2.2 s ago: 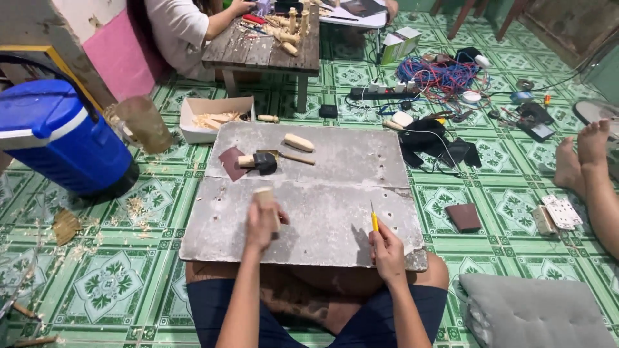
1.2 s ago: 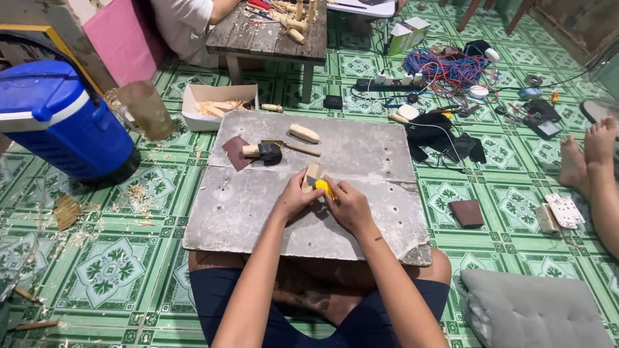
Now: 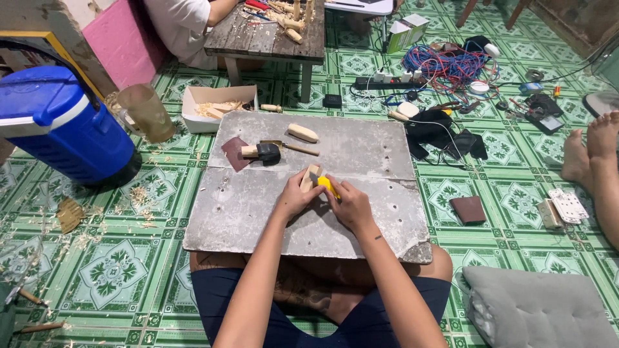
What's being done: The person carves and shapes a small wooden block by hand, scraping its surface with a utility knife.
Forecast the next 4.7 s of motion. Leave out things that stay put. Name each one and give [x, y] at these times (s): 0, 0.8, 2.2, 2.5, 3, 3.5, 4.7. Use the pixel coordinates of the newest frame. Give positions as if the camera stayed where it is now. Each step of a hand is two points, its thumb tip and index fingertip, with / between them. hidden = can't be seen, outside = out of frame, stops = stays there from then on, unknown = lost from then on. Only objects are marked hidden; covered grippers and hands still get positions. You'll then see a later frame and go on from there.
yellow utility knife: [326, 184] [323, 189] [325, 185] [339, 175] [323, 188] [332, 177] [345, 173]
left hand: [325, 189]/[317, 166] [316, 194]/[318, 170] [313, 196]/[320, 173] [315, 195]/[320, 180] [312, 196]/[320, 174] [316, 195]/[321, 176] [318, 197]/[321, 183]
right hand: [327, 192]/[327, 176] [323, 196]/[322, 179] [325, 190]/[327, 175] [337, 180]/[342, 166] [322, 195]/[322, 178] [333, 183]/[336, 170] [344, 178]/[348, 165]

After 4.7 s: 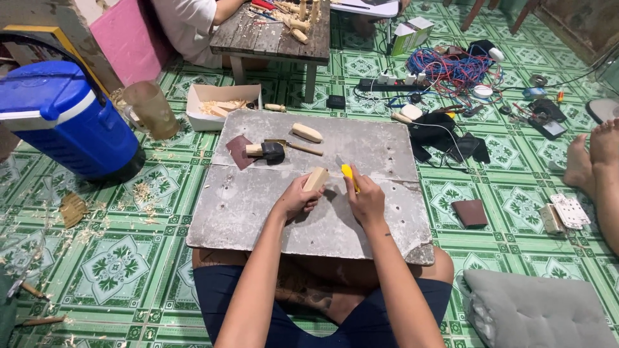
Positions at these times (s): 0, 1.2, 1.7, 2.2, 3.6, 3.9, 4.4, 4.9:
yellow utility knife: [348, 173] [342, 174] [327, 184] [336, 177] [350, 169] [325, 190] stops
left hand: [321, 197]/[324, 183] [316, 194]/[318, 166] [315, 193]/[320, 166] [317, 193]/[322, 175] [321, 194]/[325, 177] [316, 193]/[321, 172] [314, 194]/[318, 170] [314, 195]/[317, 163]
right hand: [346, 178]/[351, 165] [340, 181]/[346, 168] [327, 190]/[329, 175] [336, 184]/[340, 169] [349, 175]/[354, 164] [324, 196]/[326, 181] stops

